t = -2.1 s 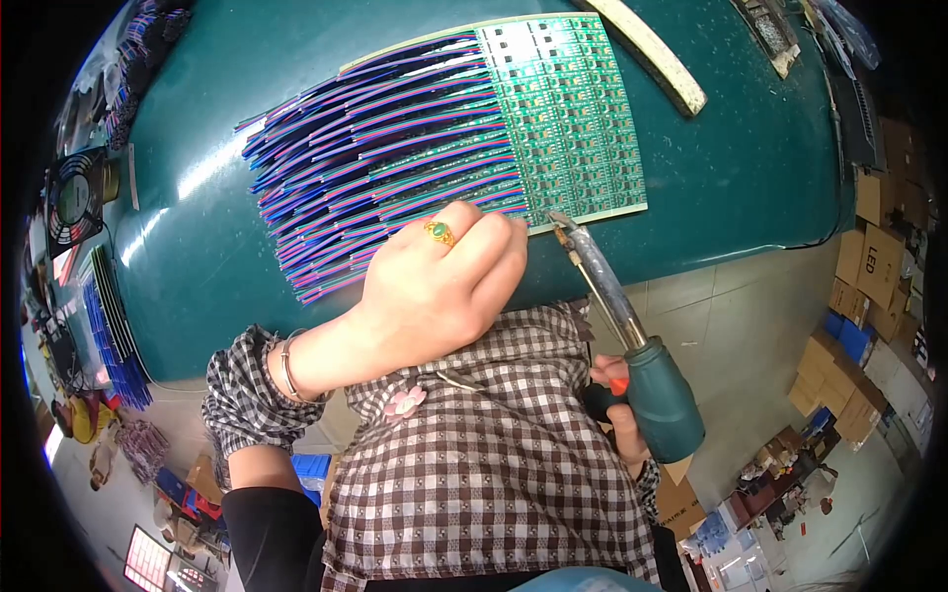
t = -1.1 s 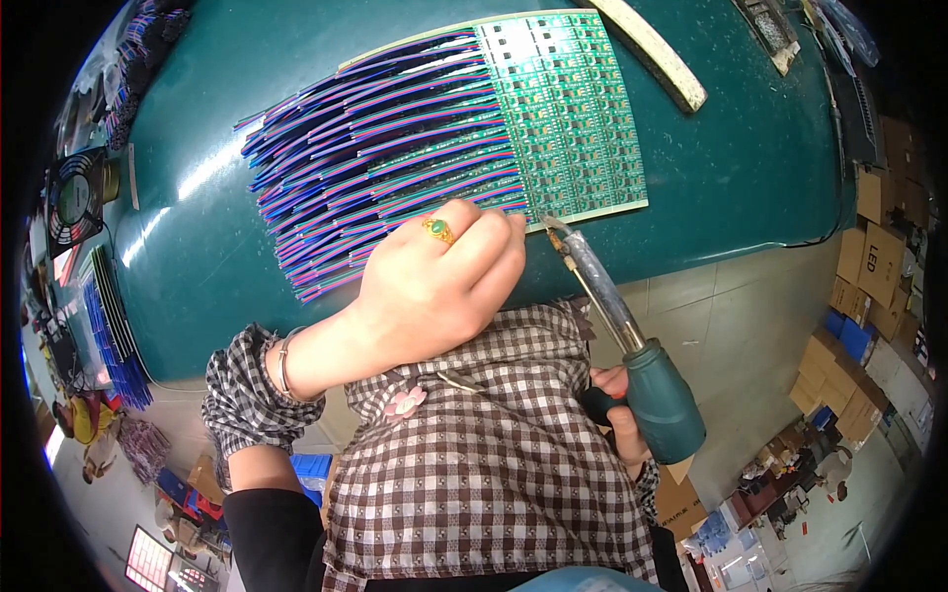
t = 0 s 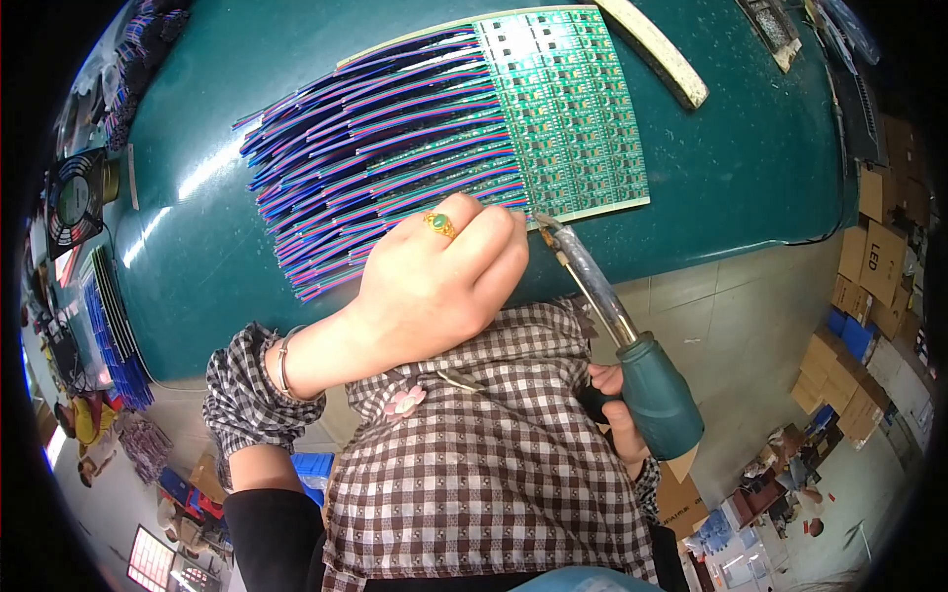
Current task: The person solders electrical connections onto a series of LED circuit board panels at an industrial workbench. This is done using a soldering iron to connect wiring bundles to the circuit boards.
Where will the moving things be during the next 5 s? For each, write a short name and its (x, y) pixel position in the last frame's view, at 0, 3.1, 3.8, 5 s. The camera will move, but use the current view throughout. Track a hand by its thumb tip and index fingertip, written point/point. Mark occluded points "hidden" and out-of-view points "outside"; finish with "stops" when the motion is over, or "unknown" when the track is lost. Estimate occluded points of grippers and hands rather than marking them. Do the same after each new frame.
green soldering gun: (647, 374) (650, 391) stops
right hand: (581, 411)/(612, 360) (586, 431)/(617, 376) stops

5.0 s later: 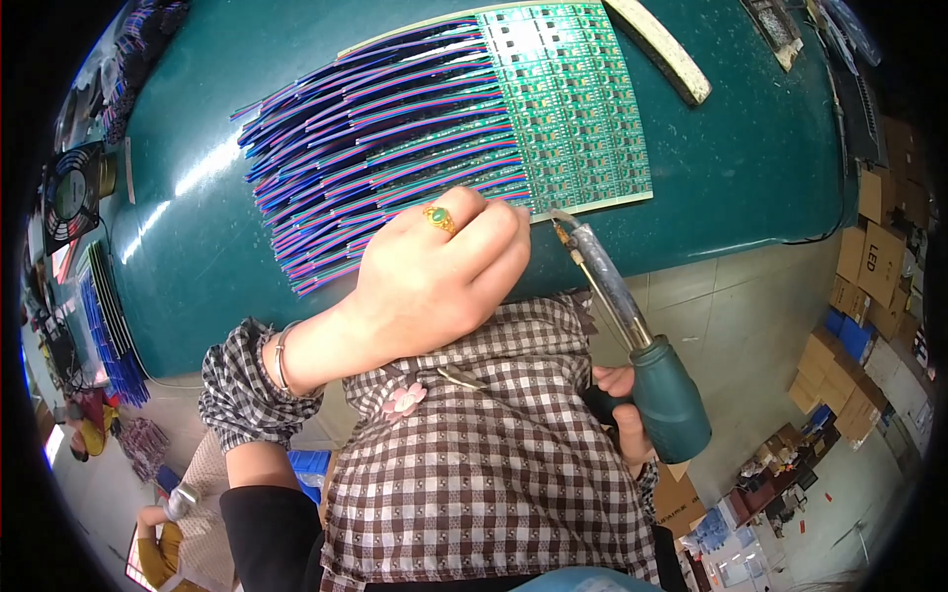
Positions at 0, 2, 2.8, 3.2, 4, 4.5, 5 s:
green soldering gun: (661, 377) hidden (912, 214) (909, 218) hidden hidden (846, 101)

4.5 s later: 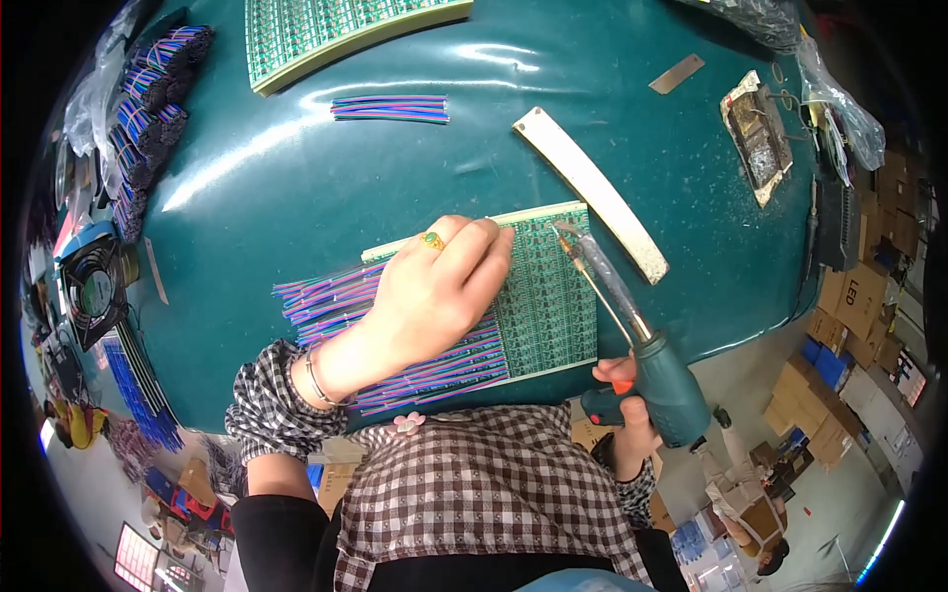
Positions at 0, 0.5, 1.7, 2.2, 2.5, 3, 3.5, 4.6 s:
green soldering gun: (661, 374) (632, 367) (635, 364) (634, 368) (632, 371) (629, 371) (624, 367) (622, 366)
right hand: (628, 402)/(625, 349) (572, 393)/(603, 347) (570, 390)/(603, 346) (576, 392)/(606, 344) (572, 395)/(604, 348) (567, 394)/(598, 352) (563, 393)/(597, 347) (561, 391)/(593, 346)

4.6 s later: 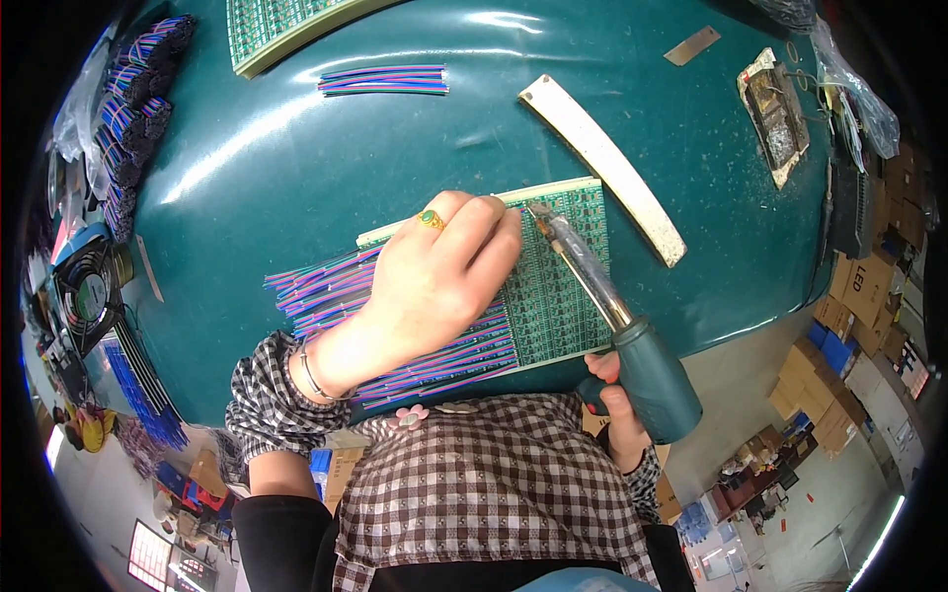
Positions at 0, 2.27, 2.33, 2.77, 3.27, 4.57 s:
green soldering gun: (647, 366) (654, 373) (654, 374) (653, 372) (648, 370) (719, 376)
right hand: (579, 394)/(614, 342) (610, 390)/(613, 358) (608, 392)/(612, 360) (610, 393)/(608, 373) (578, 401)/(623, 346) (695, 405)/(689, 344)

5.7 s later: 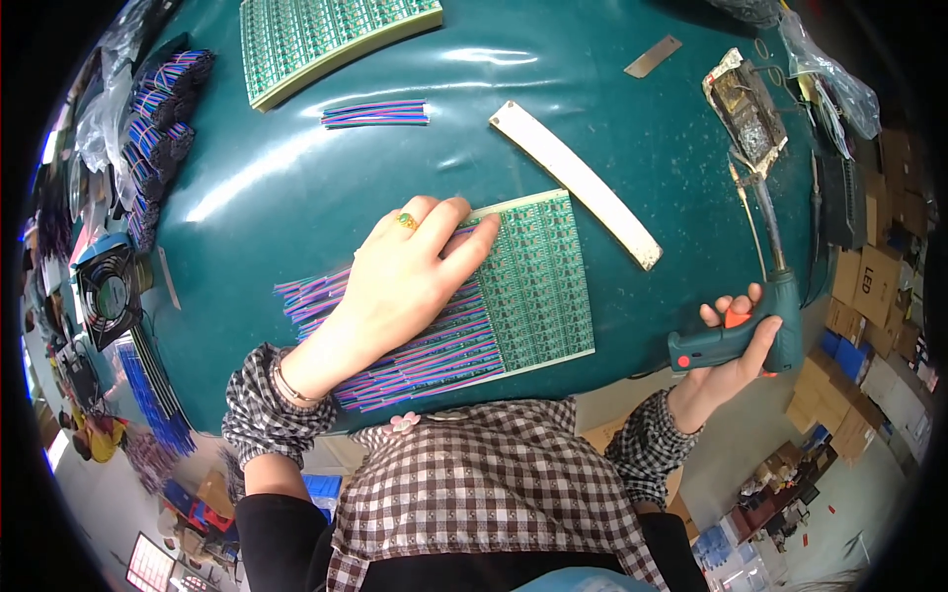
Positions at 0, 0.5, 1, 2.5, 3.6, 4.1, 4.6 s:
green soldering gun: (773, 317) (847, 348) (843, 398) (707, 375) (628, 373) (599, 369) (593, 365)
multicolored ribbon wire: hidden hidden hidden (349, 142) hidden (468, 237) (467, 234)
left hand: (449, 256)/(492, 218) (491, 266)/(505, 223) (320, 201)/(316, 184) (345, 156)/(346, 132) (447, 279)/(467, 244) stops
right hand: (777, 322)/(752, 285) (849, 336)/(841, 305) (838, 386)/(837, 354) (690, 384)/(684, 341) (592, 397)/(597, 338) (544, 394)/(568, 352) (531, 390)/(567, 343)

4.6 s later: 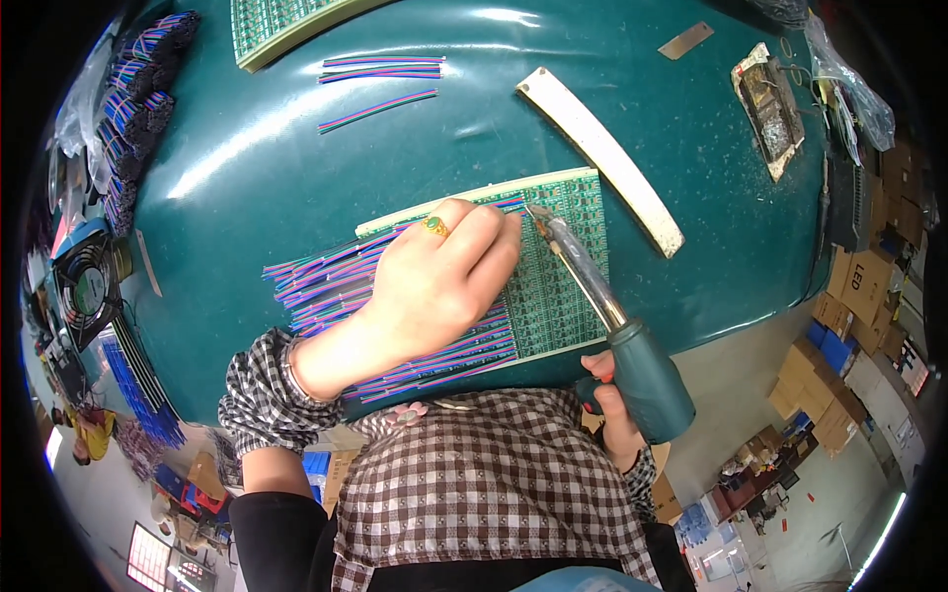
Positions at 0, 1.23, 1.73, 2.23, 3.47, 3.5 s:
right hand: (573, 393)/(614, 341) (571, 394)/(609, 342) (565, 394)/(607, 341) (589, 385)/(594, 362) (575, 396)/(613, 345) (576, 398)/(615, 348)

